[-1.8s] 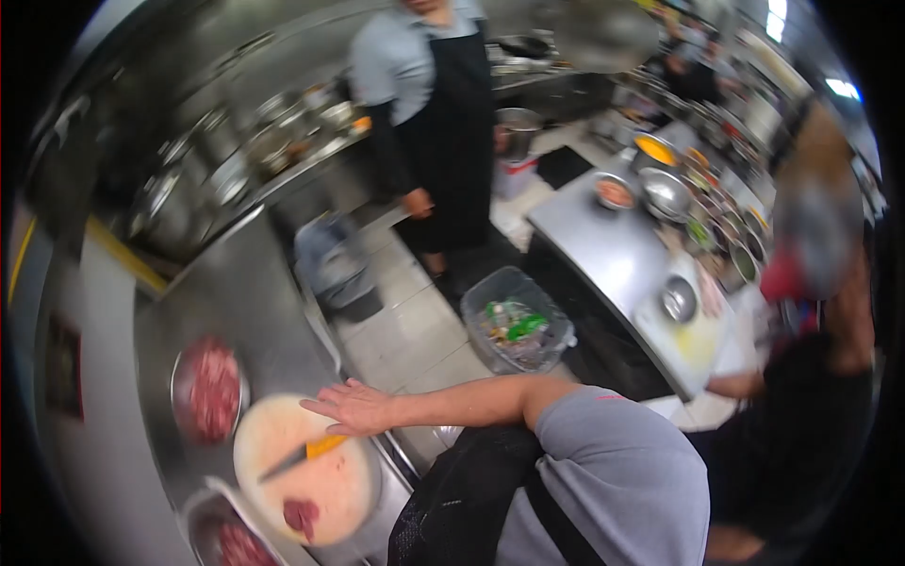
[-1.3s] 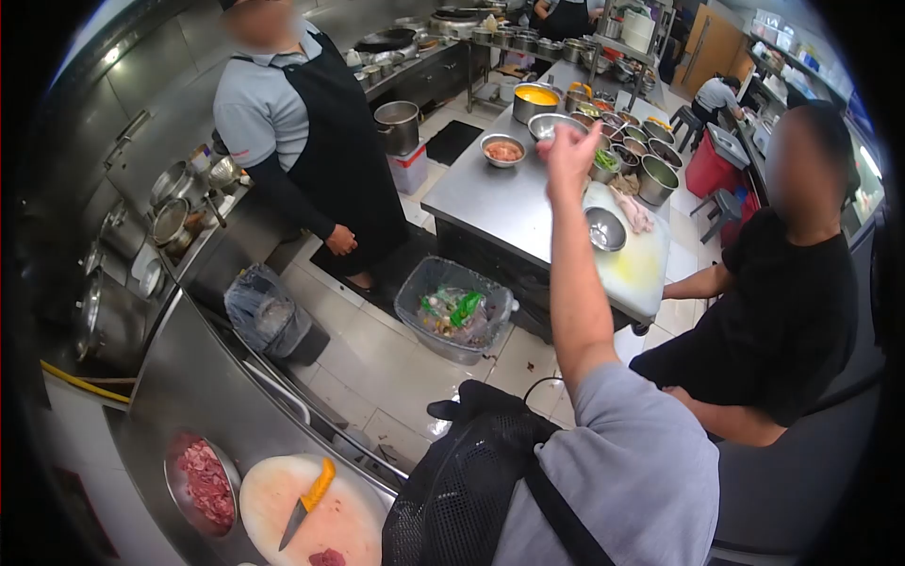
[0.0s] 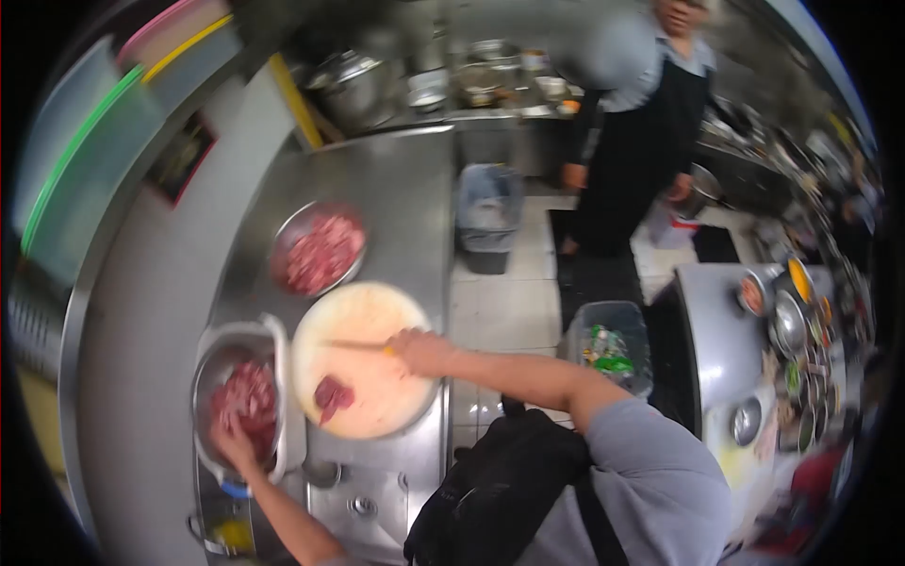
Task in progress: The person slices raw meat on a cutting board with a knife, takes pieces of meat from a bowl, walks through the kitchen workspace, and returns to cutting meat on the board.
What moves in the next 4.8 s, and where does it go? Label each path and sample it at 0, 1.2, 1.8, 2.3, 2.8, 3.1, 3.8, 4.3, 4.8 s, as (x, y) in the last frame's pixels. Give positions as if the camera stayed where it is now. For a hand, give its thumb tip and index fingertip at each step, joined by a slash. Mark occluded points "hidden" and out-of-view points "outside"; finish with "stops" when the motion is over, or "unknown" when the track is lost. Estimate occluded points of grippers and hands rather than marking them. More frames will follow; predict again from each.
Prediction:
yellow-handled knife: (373, 347) (364, 287) (373, 288) (379, 335) (386, 395) (401, 372) (460, 324) (452, 321) (452, 318)
large slab of raw meat: hidden (252, 420) (248, 418) (253, 419) (244, 418) (221, 403) (376, 361) (374, 365) (369, 384)
left hand: (231, 413)/(223, 411) (225, 406)/(225, 401) (241, 420)/(230, 411) (237, 418)/(231, 412) (212, 416)/(210, 408) (184, 392)/(184, 380) (366, 347)/(344, 339) (371, 372)/(356, 365) (360, 411)/(351, 405)
right hand: (402, 372)/(395, 346) (369, 298)/(376, 299) (375, 305)/(376, 307) (403, 351)/(396, 332) (413, 408)/(400, 391) (433, 392)/(424, 371) (491, 354)/(485, 326) (475, 352)/(469, 327) (478, 339)/(468, 319)

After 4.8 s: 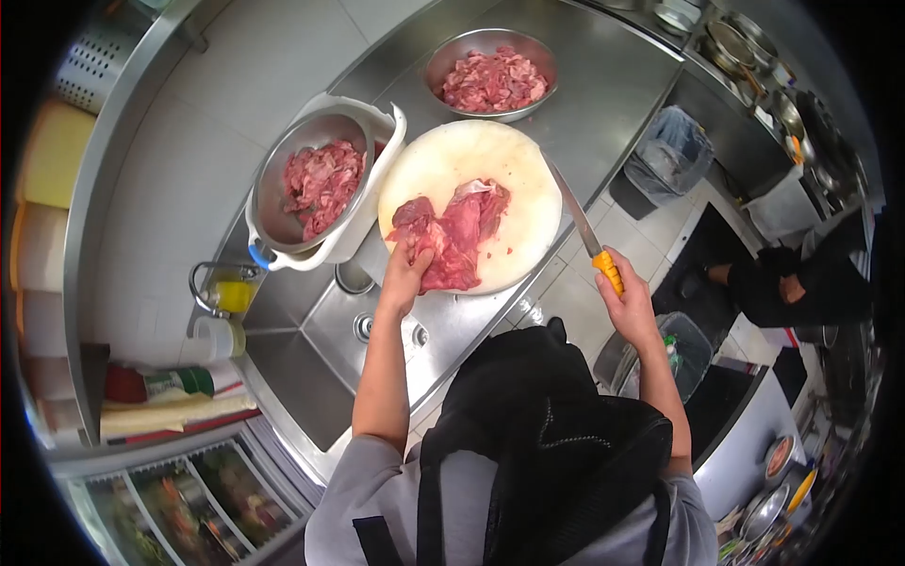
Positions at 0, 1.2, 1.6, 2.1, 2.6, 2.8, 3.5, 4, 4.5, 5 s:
yellow-handled knife: (588, 233) (598, 234) (623, 250) (585, 236) (608, 245) (627, 254) (610, 233) (590, 211) (590, 175) (541, 230)
large slab of raw meat: (461, 233) (486, 191) (491, 146) (478, 236) (492, 224) (495, 231) (490, 220) (484, 206) (479, 184) (470, 236)
left hand: (433, 254)/(429, 242) (462, 170)/(457, 167) (450, 42)/(447, 42) (440, 276)/(428, 268) (516, 209)/(488, 182) (516, 195)/(509, 181) (461, 246)/(435, 230) (472, 176)/(466, 170) (449, 198)/(438, 194) (427, 284)/(409, 287)
right hand: (600, 276)/(606, 249) (612, 280)/(617, 253) (628, 293)/(637, 267) (603, 282)/(607, 255) (616, 287)/(624, 263) (632, 291)/(640, 270) (619, 271)/(624, 249) (601, 251)/(607, 229) (601, 224)/(607, 200) (563, 268)/(567, 246)

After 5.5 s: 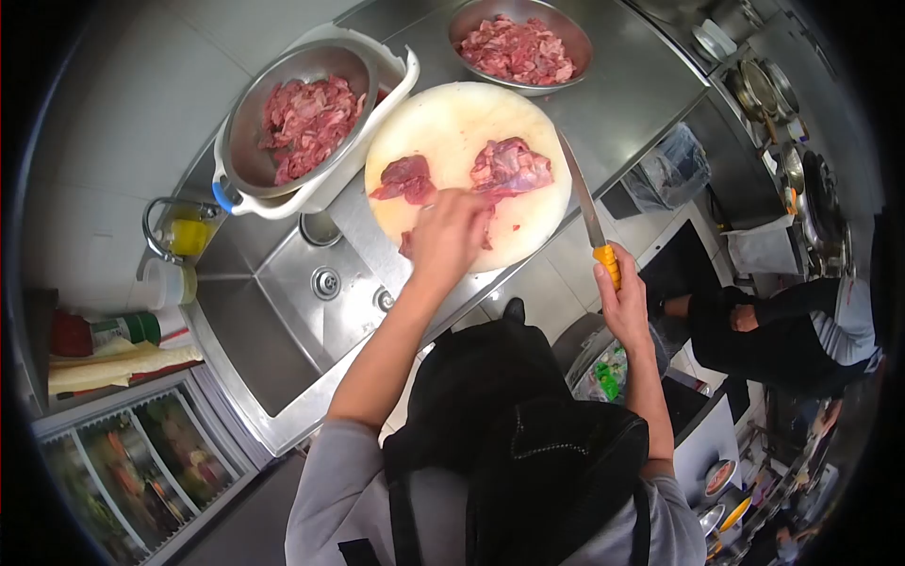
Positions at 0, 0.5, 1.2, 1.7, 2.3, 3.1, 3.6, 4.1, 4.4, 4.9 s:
yellow-handled knife: (593, 219) (639, 240) (625, 228) (609, 230) (600, 226) (632, 209) (549, 227) (552, 219) (558, 218) (603, 231)
large slab of raw meat: (495, 184) (486, 195) (497, 197) (484, 203) (481, 206) (505, 179) (500, 194) (483, 200) (486, 199) (499, 202)
left hand: (480, 216)/(475, 202) (509, 127)/(522, 142) (474, 184)/(450, 155) (446, 217)/(442, 184) (474, 288)/(452, 241) (520, 184)/(481, 146) (466, 245)/(457, 224) (435, 223)/(438, 217) (452, 226)/(451, 217) (515, 178)/(492, 157)
right hand: (601, 266)/(609, 244) (640, 277)/(646, 261) (630, 265)/(636, 246) (615, 270)/(622, 251) (611, 267)/(617, 249) (642, 254)/(647, 234) (581, 265)/(586, 250) (575, 259)/(583, 245) (580, 262)/(586, 247) (616, 269)/(622, 258)

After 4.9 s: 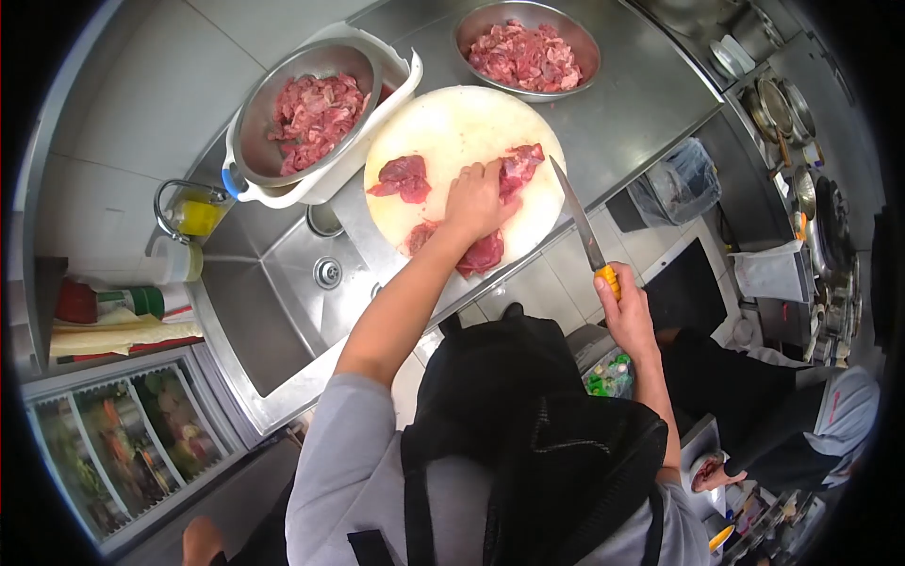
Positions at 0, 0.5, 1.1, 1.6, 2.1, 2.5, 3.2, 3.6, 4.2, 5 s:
yellow-handled knife: (590, 241) (580, 255) (618, 260) (616, 237) (504, 247) (477, 258) (502, 260) (494, 256) (507, 255) (572, 220)
large slab of raw meat: (489, 205) (452, 191) (483, 173) (511, 198) (490, 208) (482, 212) (476, 209) (473, 209) (481, 206) (510, 163)
left hand: (506, 183)/(486, 161) (459, 212)/(463, 195) (469, 178)/(486, 167) (474, 191)/(485, 196) (439, 240)/(430, 248) (436, 247)/(427, 249) (422, 254)/(417, 245) (426, 264)/(428, 247) (446, 265)/(432, 248) (493, 133)/(500, 136)
right hand: (599, 280)/(608, 269) (595, 300)/(603, 287) (622, 300)/(628, 289) (623, 279)/(628, 265) (538, 285)/(545, 268) (510, 297)/(526, 287) (538, 296)/(550, 282) (534, 286)/(544, 270) (548, 289)/(557, 275) (591, 264)/(601, 256)

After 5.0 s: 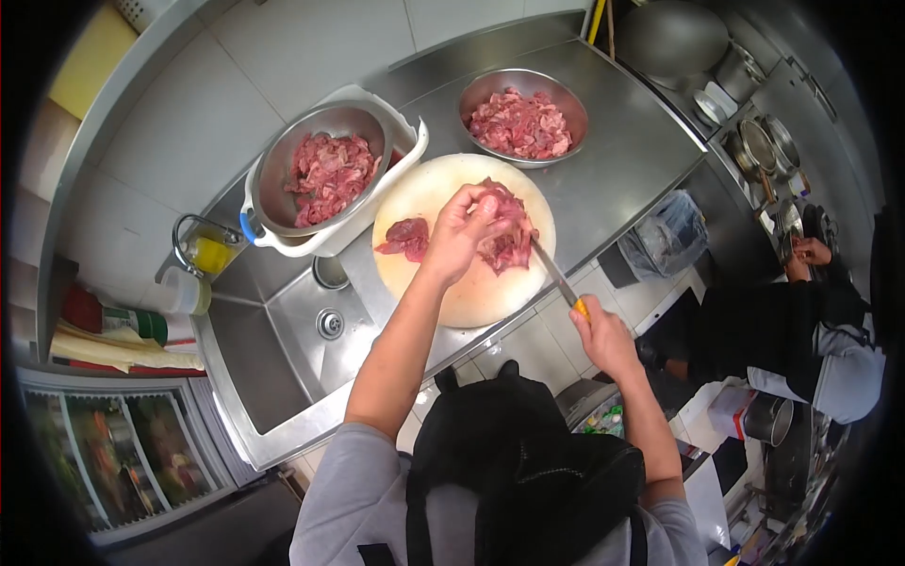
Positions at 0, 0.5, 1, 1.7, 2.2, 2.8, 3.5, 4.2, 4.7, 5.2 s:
yellow-handled knife: (559, 277) (523, 312) (486, 308) (469, 305) (502, 310) (484, 312) (502, 291) (552, 283) (567, 298) (605, 319)
large slab of raw meat: (502, 228) (490, 256) (487, 257) (488, 257) (488, 255) (492, 255) (494, 249) (488, 251) (498, 250) (498, 250)
small raw meat trimming: hidden hidden hidden hidden hidden hidden (418, 297) (439, 283) (454, 284) (454, 236)
left hand: (488, 202)/(495, 204) (446, 310)/(441, 301) (435, 315)/(434, 305) (432, 314)/(428, 304) (429, 311)/(418, 300) (435, 308)/(430, 306) (409, 288)/(416, 295) (437, 292)/(437, 278) (442, 269)/(451, 271) (450, 235)/(451, 222)
right hand: (576, 316)/(586, 309) (550, 347)/(557, 332) (516, 340)/(527, 329) (505, 334)/(515, 322) (530, 346)/(540, 333) (515, 345)/(527, 336) (531, 323)/(543, 314) (575, 324)/(582, 312) (582, 336)/(588, 327) (607, 355)/(615, 342)

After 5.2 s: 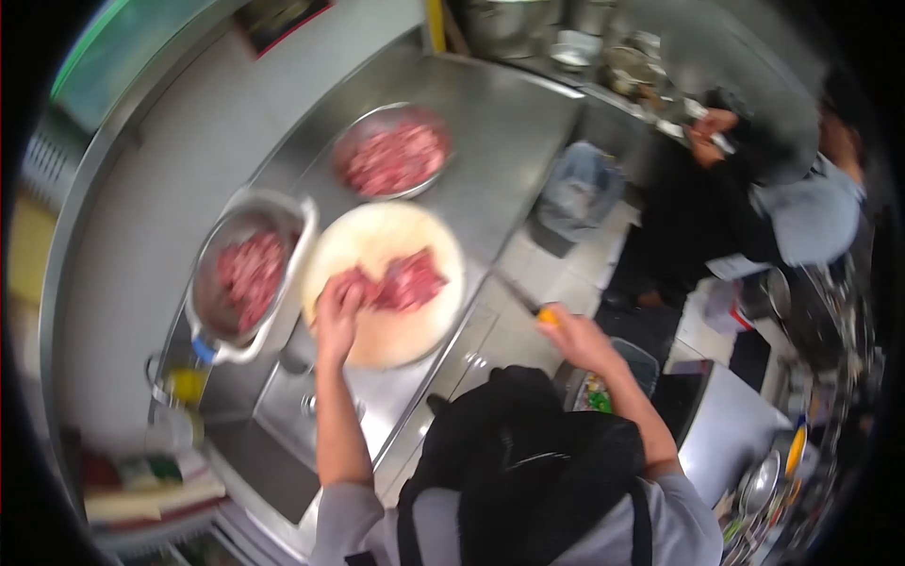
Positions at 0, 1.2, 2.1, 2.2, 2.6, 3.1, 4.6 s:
yellow-handled knife: (525, 297) (530, 287) (466, 292) (458, 297) (445, 283) (440, 273) (463, 289)
large slab of raw meat: (410, 280) (410, 273) (410, 275) (411, 275) (413, 272) (415, 273) (403, 302)
left hand: (355, 289)/(354, 277) (436, 271)/(400, 242) (418, 283)/(398, 264) (419, 284)/(405, 269) (418, 281)/(410, 270) (418, 280)/(412, 271) (406, 297)/(388, 288)
right hand: (541, 328)/(546, 313) (553, 313)/(555, 301) (489, 319)/(501, 310) (481, 323)/(494, 314) (466, 310)/(476, 302) (466, 294)/(465, 288) (490, 313)/(498, 303)

